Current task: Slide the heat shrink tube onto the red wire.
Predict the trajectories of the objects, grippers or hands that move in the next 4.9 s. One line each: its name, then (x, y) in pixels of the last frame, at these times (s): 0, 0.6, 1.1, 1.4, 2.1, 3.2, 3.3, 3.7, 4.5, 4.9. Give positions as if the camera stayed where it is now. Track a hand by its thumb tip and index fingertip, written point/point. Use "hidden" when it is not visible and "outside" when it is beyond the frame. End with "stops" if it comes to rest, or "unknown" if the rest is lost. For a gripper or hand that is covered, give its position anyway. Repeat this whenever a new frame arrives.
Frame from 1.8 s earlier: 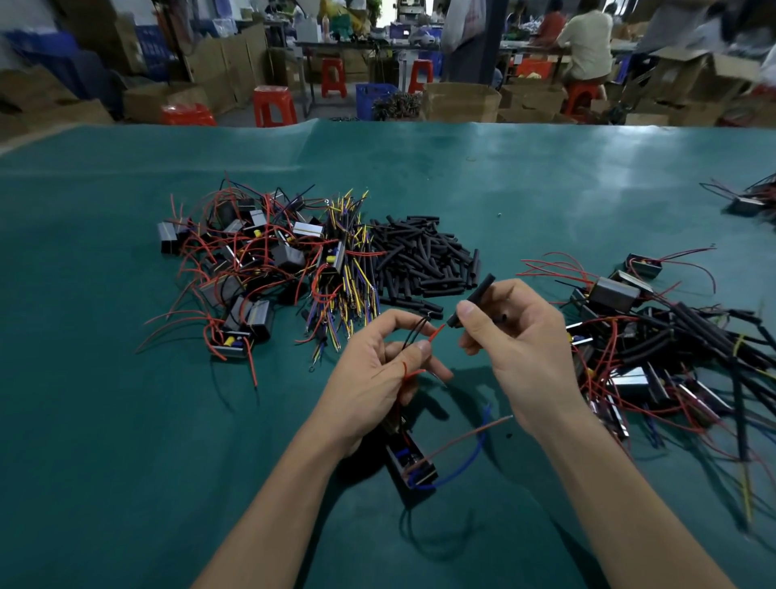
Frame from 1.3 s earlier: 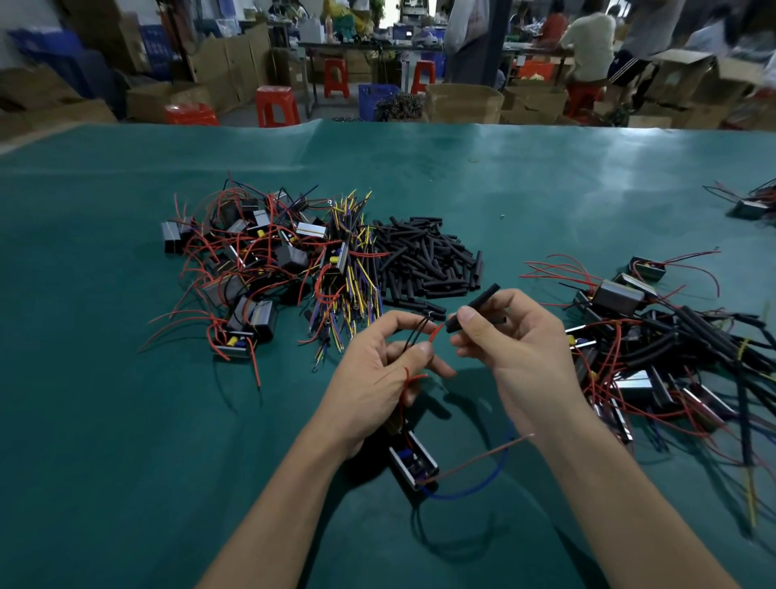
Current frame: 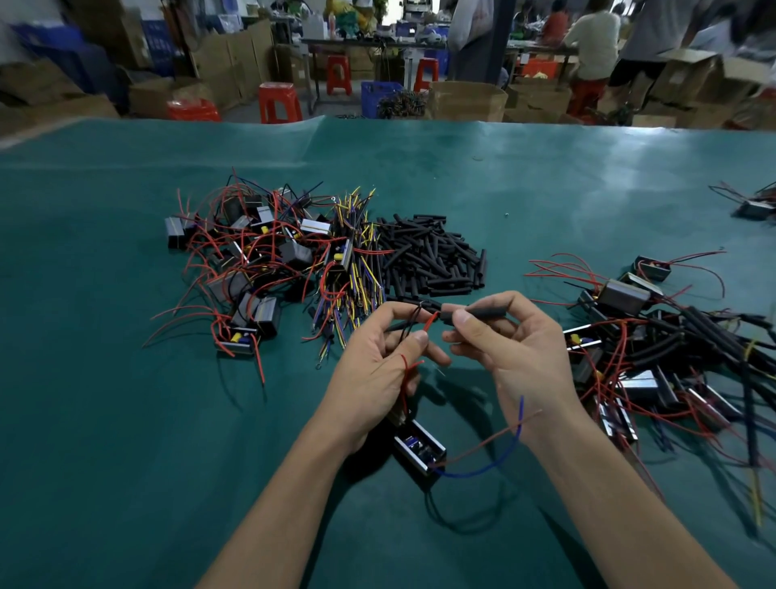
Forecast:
black electronic module with wires: (420, 448) (419, 456) (419, 457) (418, 459) (417, 459) (464, 438) (463, 438) (472, 420) (463, 435) (462, 438)
black heat shrink tube: (475, 315) (481, 306) (480, 310) (478, 313) (470, 317) (505, 297) (504, 298) (535, 288) (524, 293) (516, 297)
left hand: (422, 331)/(430, 322) (435, 341)/(439, 339) (435, 345)/(439, 342) (436, 347)/(438, 347) (436, 347)/(434, 352) (457, 371)/(432, 355) (450, 367)/(438, 352) (451, 382)/(460, 348) (438, 375)/(443, 369) (456, 364)/(448, 352)
right hand: (462, 316)/(474, 314) (470, 309)/(476, 308) (461, 313)/(478, 319) (455, 316)/(474, 322) (455, 327)/(461, 323) (477, 309)/(488, 303) (475, 307)/(487, 303) (504, 291)/(517, 291) (497, 298)/(508, 297) (485, 297)/(493, 301)

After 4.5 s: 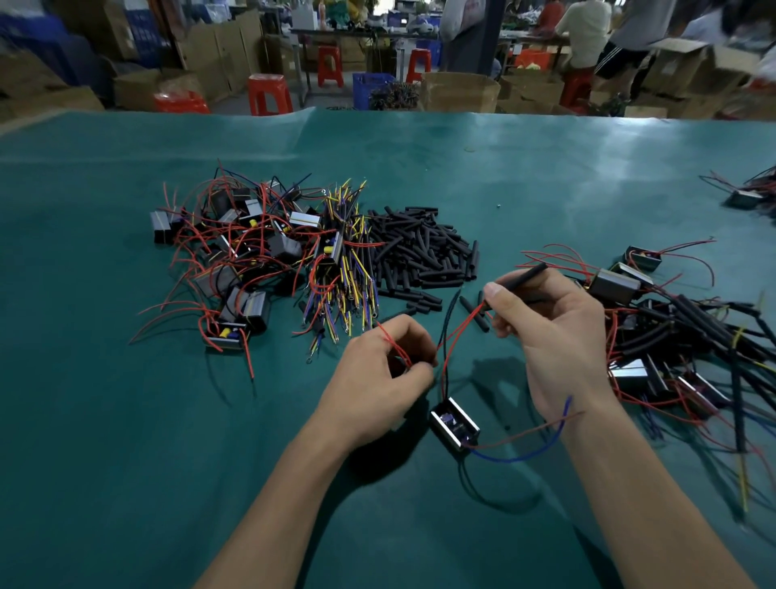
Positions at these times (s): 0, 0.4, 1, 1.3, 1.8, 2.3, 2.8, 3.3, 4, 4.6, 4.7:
black electronic module with wires: (453, 426) (453, 429) (451, 431) (452, 430) (451, 427) (450, 428) (454, 428) (466, 382) (453, 408) (449, 401) (447, 401)
black heat shrink tube: (514, 283) (506, 287) (496, 319) (510, 317) (522, 309) (512, 321) (456, 390) (473, 347) (479, 330) (475, 333) (470, 335)
black heat shrink tube: hidden hidden (451, 340) (462, 338) (468, 346) (461, 351) hidden hidden hidden hidden hidden
left hand: (429, 367)/(433, 361) (447, 355)/(438, 343) (418, 332)/(434, 321) (420, 333)/(428, 329) (432, 341)/(430, 343) (409, 330)/(407, 328) (415, 347)/(387, 367) (405, 350)/(410, 330) (418, 345)/(417, 339) (433, 319)/(438, 320) (437, 309)/(435, 327)
right hand: (487, 289)/(498, 287) (476, 288)/(483, 292) (440, 325)/(439, 315) (452, 319)/(451, 318) (458, 304)/(459, 315) (434, 313)/(439, 318) (417, 410)/(448, 397) (441, 341)/(484, 368) (434, 322)/(432, 348) (435, 320)/(447, 357) (435, 321)/(453, 359)

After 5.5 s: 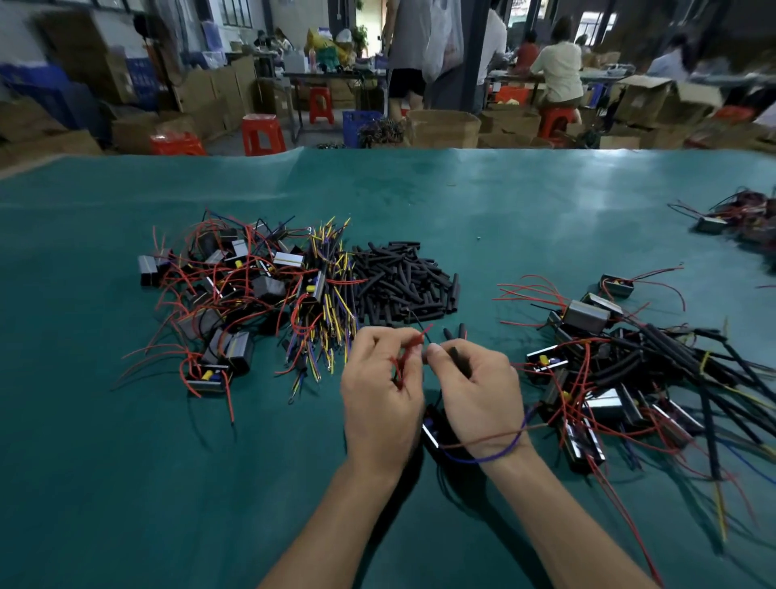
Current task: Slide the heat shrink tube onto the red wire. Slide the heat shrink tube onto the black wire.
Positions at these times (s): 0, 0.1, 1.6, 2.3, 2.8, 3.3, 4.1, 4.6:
black electronic module with wires: (438, 431) (440, 436) (438, 446) stops
black heat shrink tube: (458, 361) hidden (467, 326) (473, 326) (483, 321) (477, 324) (490, 323) (487, 323)
left hand: (409, 344)/(414, 335) (418, 347)/(424, 336) (423, 340)/(426, 360) (422, 339)/(424, 359) (422, 340)/(426, 360) (428, 344)/(428, 364) (451, 362)/(437, 380) (444, 350)/(444, 342)
right hand: (430, 343)/(427, 363) (440, 335)/(430, 352) (479, 339)/(479, 317) (484, 318)/(490, 318) (493, 311)/(499, 313) (486, 313)/(492, 315) (480, 314)/(483, 318) (466, 324)/(466, 333)

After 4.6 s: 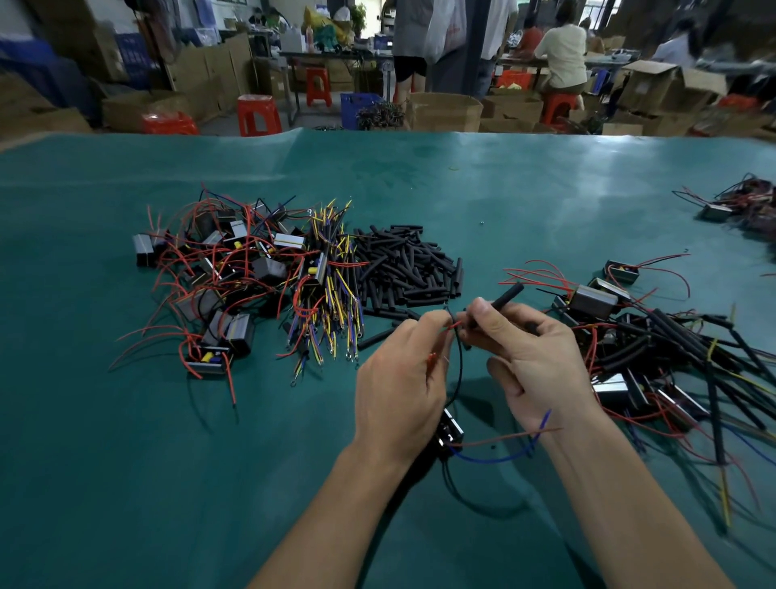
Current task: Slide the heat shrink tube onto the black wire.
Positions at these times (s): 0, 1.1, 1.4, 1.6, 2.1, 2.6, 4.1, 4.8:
black electronic module with wires: (447, 432) (443, 432) (441, 433) (442, 433) (446, 436) (451, 440) (458, 460) (458, 465)
black heat shrink tube: (496, 305) (474, 323) (473, 327) (470, 330) (483, 322) (486, 313) (453, 321) (468, 316)
left hand: (451, 332)/(451, 325) (429, 322)/(436, 316) (430, 319)/(429, 328) (428, 318)/(427, 328) (436, 327)/(446, 321) (443, 330)/(446, 319) (435, 352)/(438, 323) (434, 378)/(434, 373)
right hand: (475, 306)/(474, 315) (446, 327)/(455, 315) (440, 328)/(454, 322) (437, 329)/(449, 323) (454, 318)/(463, 312) (461, 321)/(461, 309) (435, 332)/(433, 336) (450, 321)/(456, 337)

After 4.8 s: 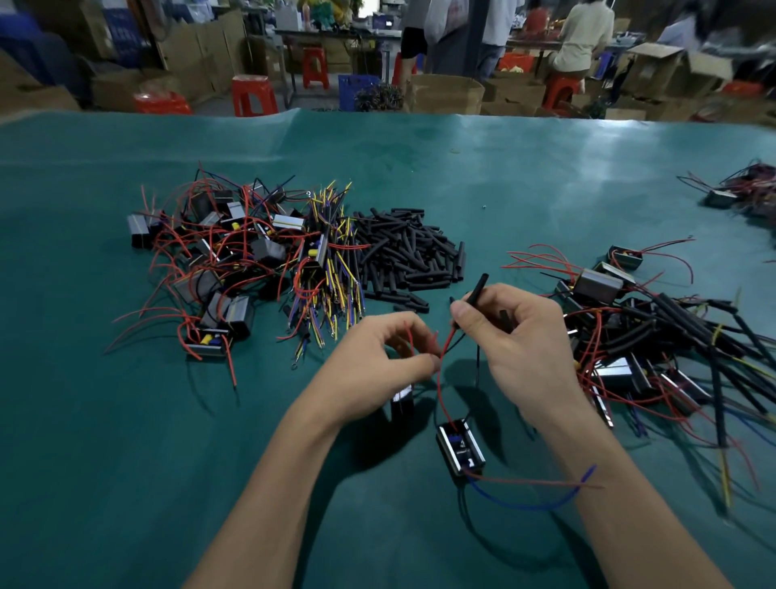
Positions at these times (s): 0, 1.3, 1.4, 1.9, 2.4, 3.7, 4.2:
black electronic module with wires: (461, 447) (465, 456) (465, 457) (465, 452) (458, 460) (433, 430) (428, 430)
black heat shrink tube: (472, 299) (452, 305) (451, 305) (461, 302) (459, 313) (458, 313) (449, 326)
black heat shrink tube: (504, 321) (494, 329) (491, 331) (497, 327) hidden (493, 329) (507, 323)
left hand: (437, 361)/(437, 355) (432, 375)/(427, 361) (436, 372)/(430, 361) (444, 350)/(441, 344) (448, 358)/(435, 326) (440, 358)/(428, 337) (438, 357)/(427, 345)
right hand: (454, 303)/(459, 320) (432, 320)/(436, 328) (434, 320)/(438, 330) (444, 309)/(454, 325) (441, 319)/(459, 345) (441, 321)/(443, 331) (451, 316)/(442, 300)

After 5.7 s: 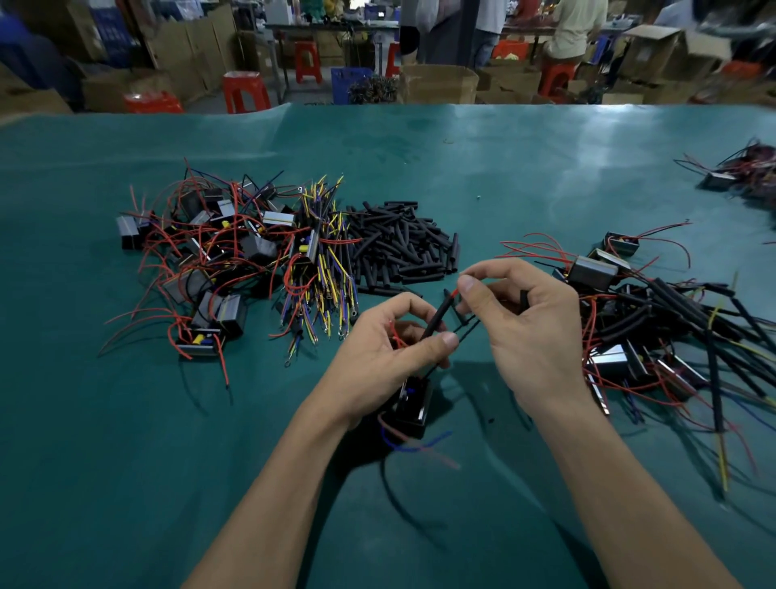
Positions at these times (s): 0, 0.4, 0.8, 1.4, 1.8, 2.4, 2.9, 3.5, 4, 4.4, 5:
black heat shrink tube: (436, 319) (443, 317) (423, 305) (418, 302) (419, 304) (425, 307) stops
black heat shrink tube: (524, 301) (525, 301) (512, 326) (515, 285) (510, 267) (507, 268) (517, 266) (508, 270) (507, 272) (506, 270) (496, 270)
left hand: (461, 342)/(442, 332) (463, 343)/(453, 335) (437, 329)/(434, 324) (435, 323)/(432, 320) (436, 323)/(429, 318) (440, 328)/(435, 322) (439, 330)/(436, 323) (439, 331)/(437, 326) stops
right hand: (463, 277)/(463, 278) (466, 275)/(470, 279) (497, 290)/(477, 294) (509, 262)/(501, 253) (504, 266)/(508, 259) (500, 267)/(507, 261) (508, 261)/(518, 262) (502, 261)/(511, 266) (502, 259)/(509, 266) (503, 262)/(508, 261) (486, 270)/(491, 262)

